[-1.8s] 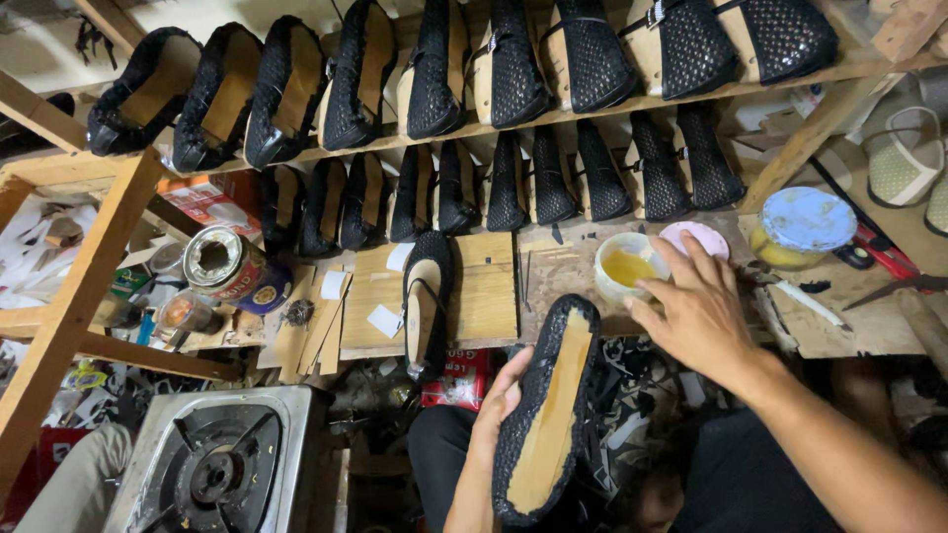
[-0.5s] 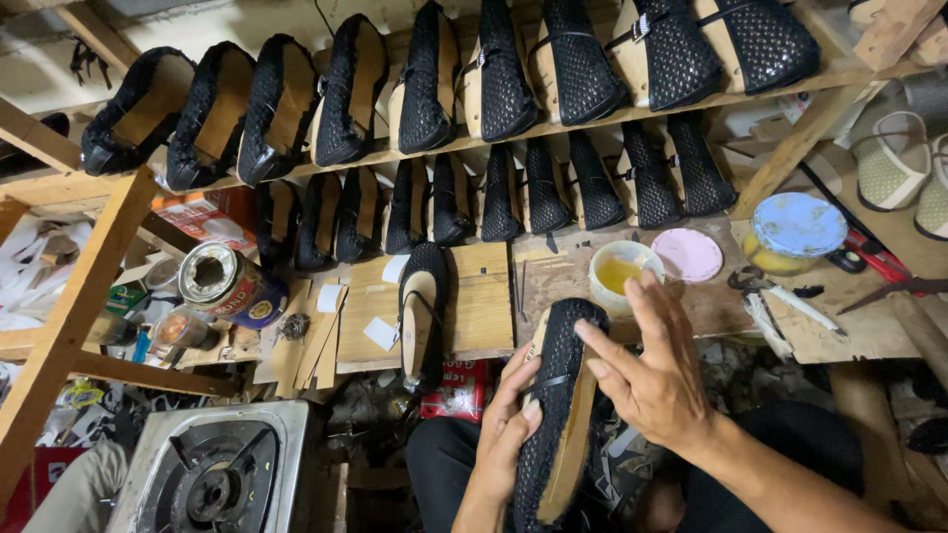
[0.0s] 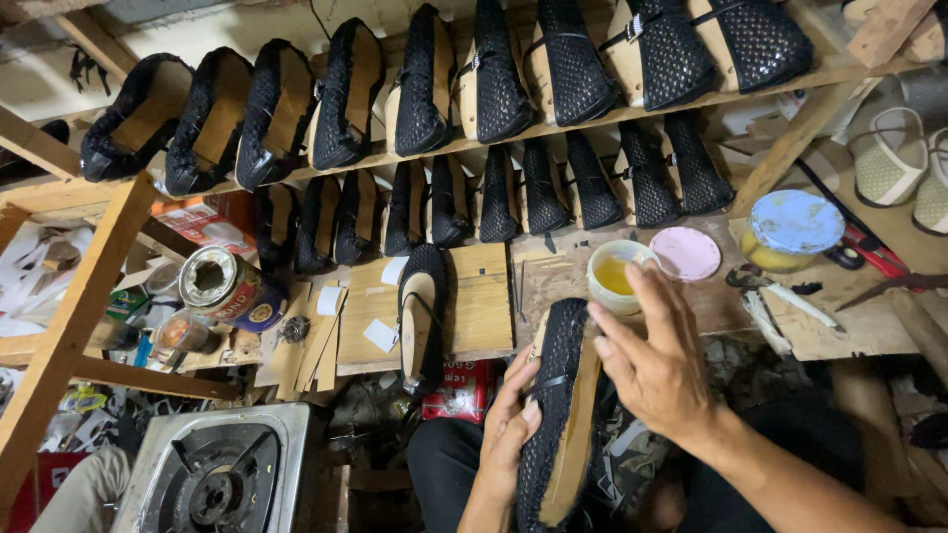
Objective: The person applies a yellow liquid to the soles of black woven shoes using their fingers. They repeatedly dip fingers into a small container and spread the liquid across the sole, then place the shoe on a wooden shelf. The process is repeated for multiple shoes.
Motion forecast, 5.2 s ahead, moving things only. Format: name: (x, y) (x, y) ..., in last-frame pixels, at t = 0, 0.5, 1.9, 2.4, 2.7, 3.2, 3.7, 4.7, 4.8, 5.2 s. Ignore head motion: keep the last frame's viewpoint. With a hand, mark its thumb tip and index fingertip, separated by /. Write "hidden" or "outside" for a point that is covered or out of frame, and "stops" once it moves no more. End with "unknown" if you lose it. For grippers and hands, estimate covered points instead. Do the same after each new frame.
black woven shoe on a last: (560, 416) (565, 413) (561, 390) (541, 343) (549, 335) (568, 332) (577, 339) stops
left hand: (534, 411)/(542, 362) (533, 396)/(544, 353) (458, 381)/(545, 378) (502, 362)/(518, 321) (518, 354)/(527, 315) (534, 347)/(540, 309) (547, 348)/(552, 317) (538, 343)/(558, 319) (537, 344)/(555, 319) (543, 359)/(547, 320)
right hand: (602, 341)/(596, 306) (590, 369)/(578, 341) (646, 364)/(605, 294) (610, 289)/(634, 296) (624, 290)/(634, 288) (583, 443)/(556, 396) (599, 435)/(568, 421) (587, 449)/(563, 422) (590, 446)/(568, 421) (599, 443)/(570, 412)

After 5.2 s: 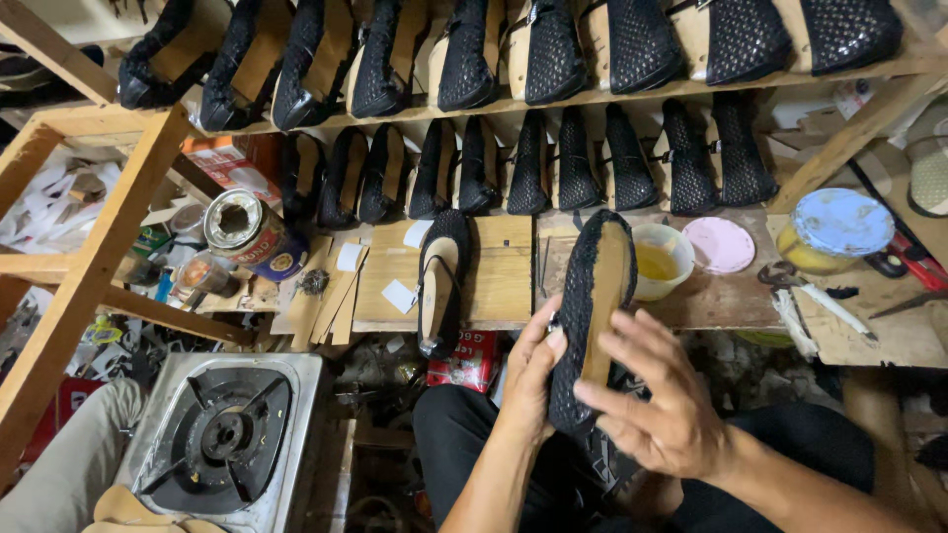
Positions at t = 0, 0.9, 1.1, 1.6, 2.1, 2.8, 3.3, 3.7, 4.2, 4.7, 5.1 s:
black woven shoe on a last: (592, 323) (556, 334) (552, 338) (576, 357) (544, 354) (555, 363) (563, 367) (559, 357) (560, 356) (574, 367) (560, 348)
left hand: (560, 335)/(566, 298) (512, 355)/(543, 307) (508, 361)/(536, 312) (538, 376)/(555, 325) (501, 370)/(527, 323) (500, 386)/(538, 329) (511, 387)/(547, 334) (510, 380)/(539, 331) (516, 375)/(542, 328) (531, 392)/(554, 339) (525, 366)/(542, 321)
right hand: (611, 422)/(585, 388) (638, 296)/(652, 284) (644, 273)/(653, 272) (598, 337)/(589, 296) (624, 284)/(637, 252) (646, 254)/(667, 275) (639, 318)/(596, 294) (602, 368)/(580, 342) (574, 431)/(557, 401) (615, 313)/(606, 275) (581, 450)/(562, 404)

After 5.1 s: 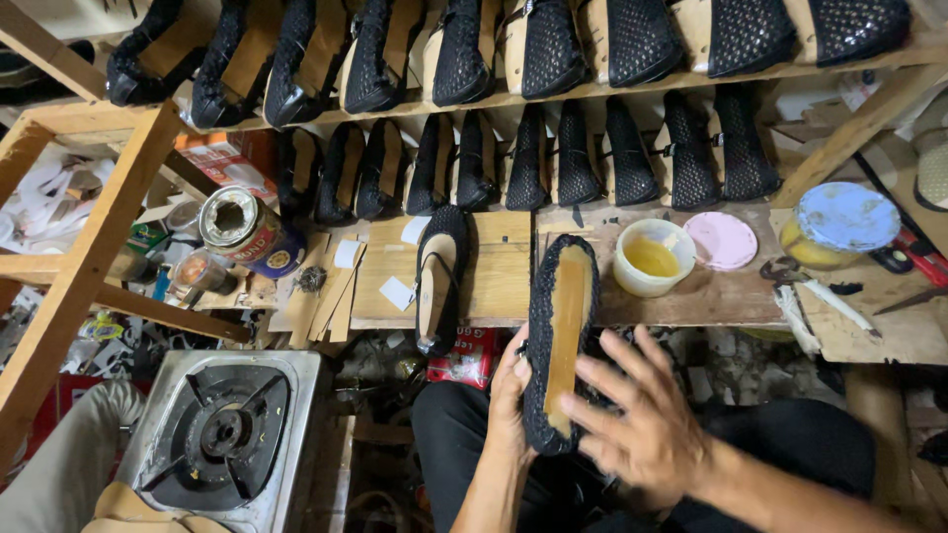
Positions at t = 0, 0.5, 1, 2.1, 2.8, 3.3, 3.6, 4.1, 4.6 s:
black woven shoe on a last: (560, 345) (576, 362) (574, 364) (565, 291) outside outside outside stops
left hand: (524, 364)/(542, 318) (539, 395)/(550, 337) (541, 391)/(553, 336) (559, 336)/(520, 278) (523, 252)/(517, 243) (519, 262)/(516, 252) (518, 260)/(514, 252) (513, 261)/(510, 253) (500, 239)/(502, 228)
right hand: (580, 448)/(562, 402) (602, 353)/(589, 316) (600, 377)/(587, 337) (596, 396)/(645, 315) outside outside outside (685, 57)/(696, 1) outside

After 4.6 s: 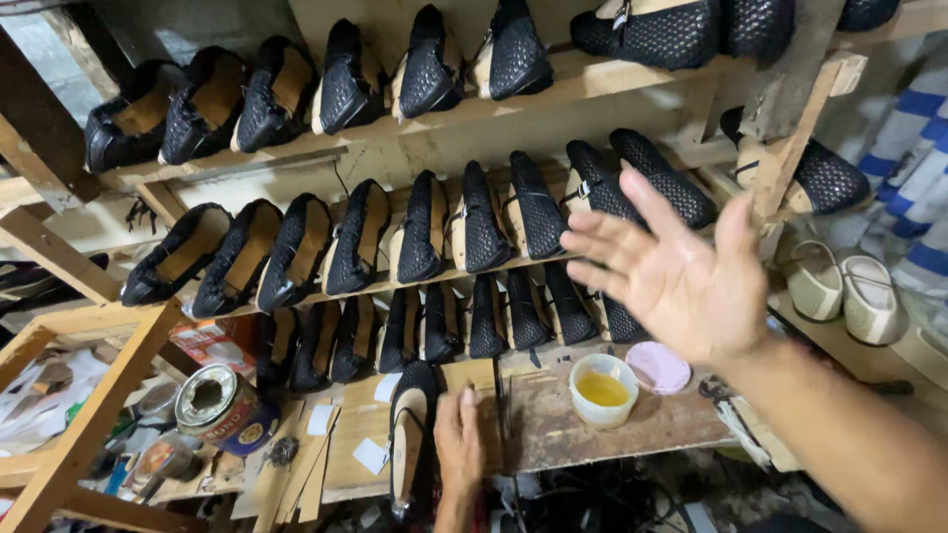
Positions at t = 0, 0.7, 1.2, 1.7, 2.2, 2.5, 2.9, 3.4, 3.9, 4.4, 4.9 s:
left hand: (469, 389)/(471, 378) outside/(742, 468) outside/(705, 492) outside/(686, 475) outside/(663, 484) outside/(628, 443) (512, 491)/(550, 426) (586, 470)/(584, 454) (479, 406)/(476, 393) (598, 437)/(590, 402) (518, 428)/(550, 423)
right hand: (748, 205)/(624, 182) (781, 411)/(662, 325) (792, 407)/(658, 325) (723, 374)/(633, 324) (698, 360)/(657, 315) (676, 410)/(629, 352) (659, 388)/(627, 351) (666, 438)/(652, 394) (722, 383)/(682, 377) (694, 459)/(650, 374) (713, 432)/(653, 377)

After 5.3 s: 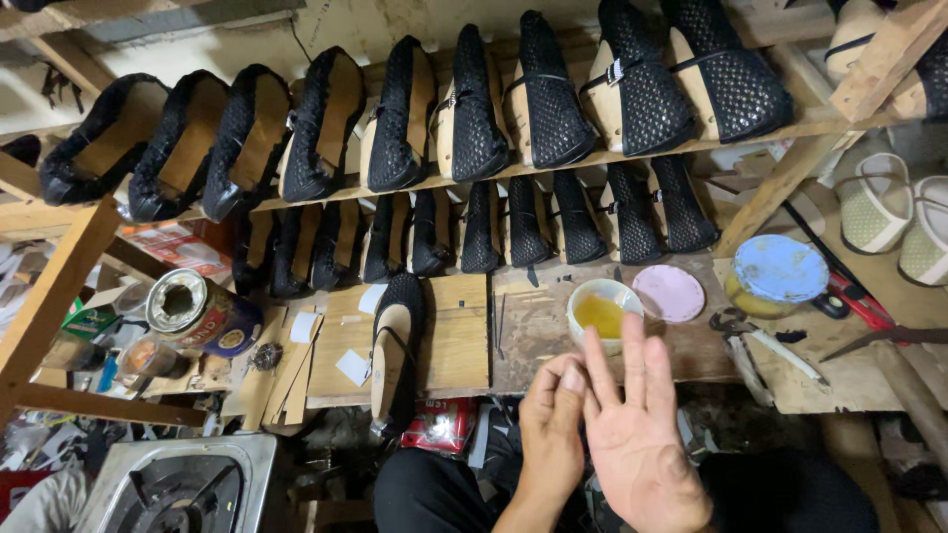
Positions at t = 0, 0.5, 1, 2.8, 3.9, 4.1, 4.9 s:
black woven shoe on a last: hidden hidden hidden outside (536, 384) (508, 405) (548, 435)
left hand: (575, 377)/(585, 363) (579, 382)/(589, 366) (480, 342)/(508, 357) (491, 328)/(482, 340) (550, 407)/(523, 349) (497, 412)/(490, 366) (516, 422)/(519, 365)
right hand: (669, 459)/(649, 337) (699, 394)/(652, 310) (694, 374)/(624, 321) outside (637, 405)/(599, 389) (622, 392)/(620, 359) (615, 333)/(631, 347)

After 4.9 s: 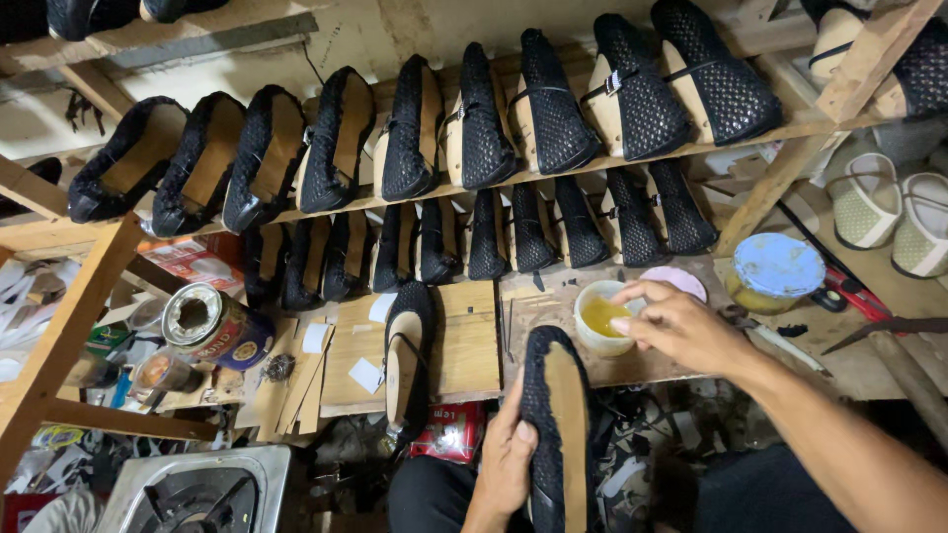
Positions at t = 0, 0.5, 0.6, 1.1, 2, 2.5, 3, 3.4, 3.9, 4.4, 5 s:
black woven shoe on a last: (560, 435) (583, 449) (582, 450) (585, 442) (552, 431) (560, 431) (572, 430) (569, 427) (567, 442) (545, 423) (565, 403)
left hand: (527, 424)/(528, 369) (557, 440)/(556, 378) (557, 439)/(557, 379) (553, 416)/(562, 371) (523, 395)/(532, 368) (532, 397)/(534, 358) (544, 398)/(544, 354) (544, 395)/(539, 351) (536, 407)/(541, 363) (510, 394)/(508, 350) (538, 381)/(526, 335)
right hand: (621, 334)/(636, 349) (597, 406)/(575, 357) (599, 407)/(576, 361) (604, 411)/(579, 388) (606, 357)/(594, 312) (629, 380)/(611, 385) (594, 451)/(571, 416) (592, 495)/(567, 466) (602, 405)/(587, 381) (599, 344)/(613, 325) (584, 485)/(560, 442)

